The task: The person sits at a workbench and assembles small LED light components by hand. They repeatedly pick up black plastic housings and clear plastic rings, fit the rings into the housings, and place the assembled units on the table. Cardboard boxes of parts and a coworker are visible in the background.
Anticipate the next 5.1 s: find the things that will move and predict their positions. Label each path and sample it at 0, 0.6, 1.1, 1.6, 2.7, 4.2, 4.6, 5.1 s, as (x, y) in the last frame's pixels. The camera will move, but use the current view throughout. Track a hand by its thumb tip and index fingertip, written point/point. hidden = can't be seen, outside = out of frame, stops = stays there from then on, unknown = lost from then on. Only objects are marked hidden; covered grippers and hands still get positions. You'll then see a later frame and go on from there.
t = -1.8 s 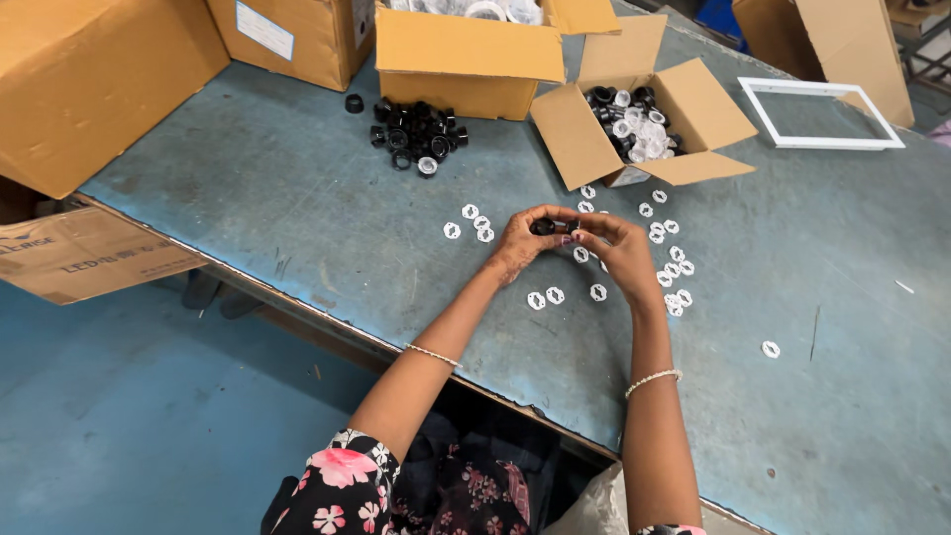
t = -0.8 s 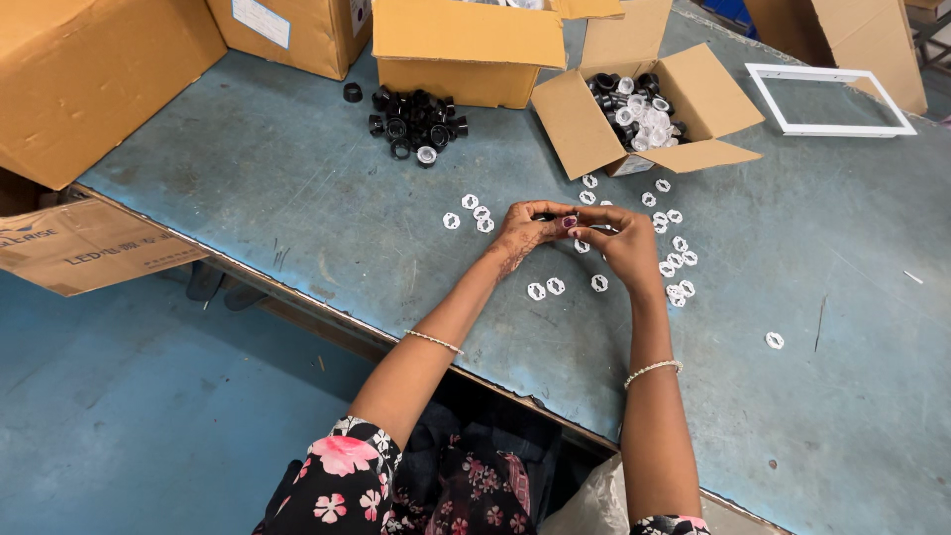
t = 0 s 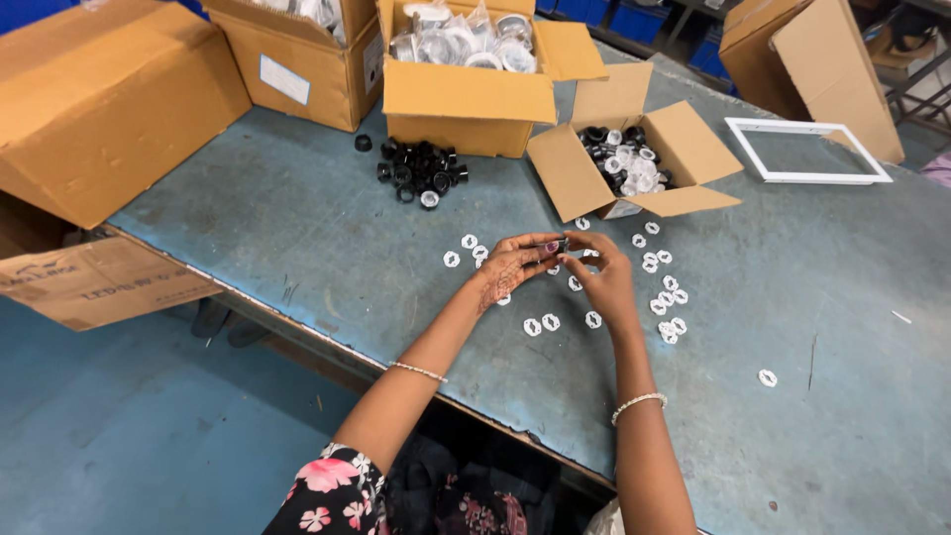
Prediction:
small black plastic housing: (559, 244) (478, 196) hidden hidden hidden hidden hidden hidden
bunch of small white rings: (624, 285) (624, 285) (624, 285) (602, 274) (592, 300) (725, 332) (745, 353) (719, 338)
left hand: (547, 248)/(557, 240) (478, 178)/(482, 181) (432, 150)/(421, 138) (498, 275)/(450, 212) (562, 280)/(521, 234) (673, 306)/(658, 269) (612, 270)/(577, 231) (712, 333)/(680, 280)
right hand: (562, 258)/(566, 233) (578, 250)/(581, 228) (577, 251)/(578, 230) (610, 241)/(637, 232) (556, 246)/(565, 227) (659, 335)/(667, 307) (768, 339)/(787, 320) (742, 327)/(751, 308)

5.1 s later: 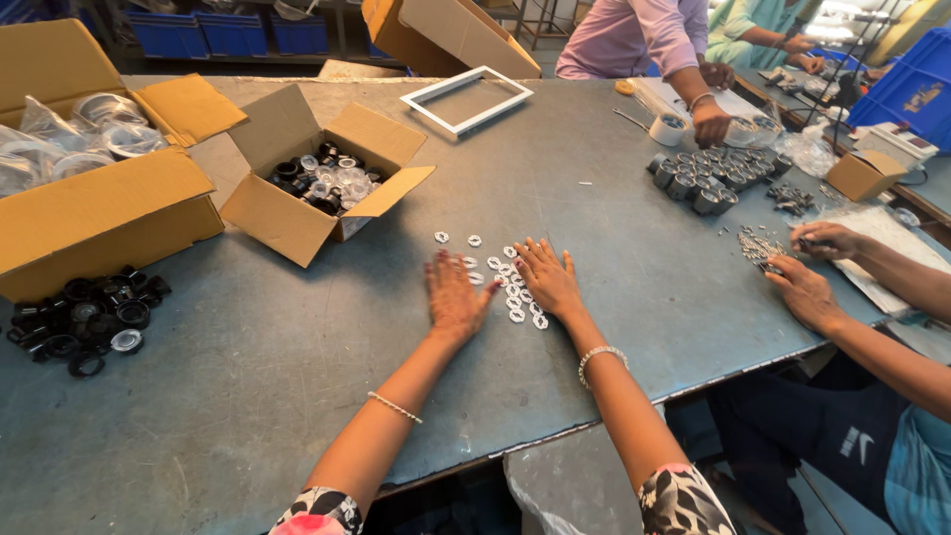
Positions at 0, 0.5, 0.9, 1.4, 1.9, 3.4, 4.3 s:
bunch of small white rings: (508, 282) (516, 282) (527, 296) (541, 292) (592, 283) (665, 275) hidden
left hand: (501, 282)/(457, 253) (508, 256)/(475, 230) (518, 272)/(508, 240) (366, 406)/(351, 374) (363, 411)/(353, 382) (359, 403)/(361, 388) (357, 400)/(365, 381)
right hand: (517, 264)/(517, 245) (524, 262)/(524, 242) (526, 264)/(525, 248) (474, 295)/(482, 268) (542, 272)/(541, 251) (617, 268)/(624, 249) (463, 347)/(454, 332)

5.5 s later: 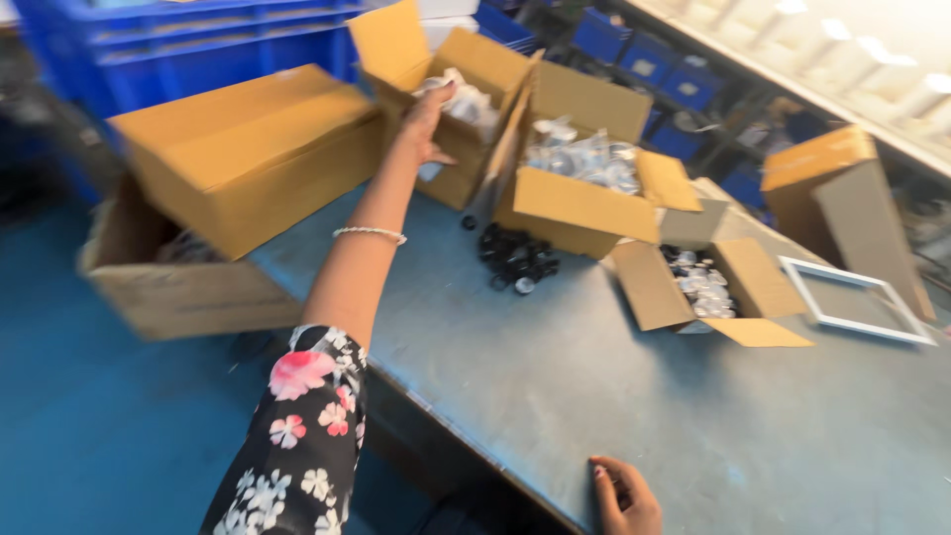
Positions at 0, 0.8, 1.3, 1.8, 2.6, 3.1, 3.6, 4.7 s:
labelled cardboard box of bagged parts: (450, 116) (466, 19) (314, 29) (537, 314) (770, 473) (742, 450) (773, 426) (773, 426)
dark part in clear plastic bag: hidden hidden hidden hidden (794, 440) (794, 440) (819, 473) outside
left hand: (451, 84)/(443, 93) (428, 3)/outside (273, 141)/(276, 133) (346, 371)/(353, 361) (608, 379)/(620, 309) (626, 501)/(692, 464) (667, 495)/(688, 421) outside
right hand: (599, 470)/(598, 459) (596, 443)/(593, 437) (435, 254)/(456, 237) (728, 372)/(679, 338) outside (786, 476)/(775, 434) (825, 500)/(834, 492) outside

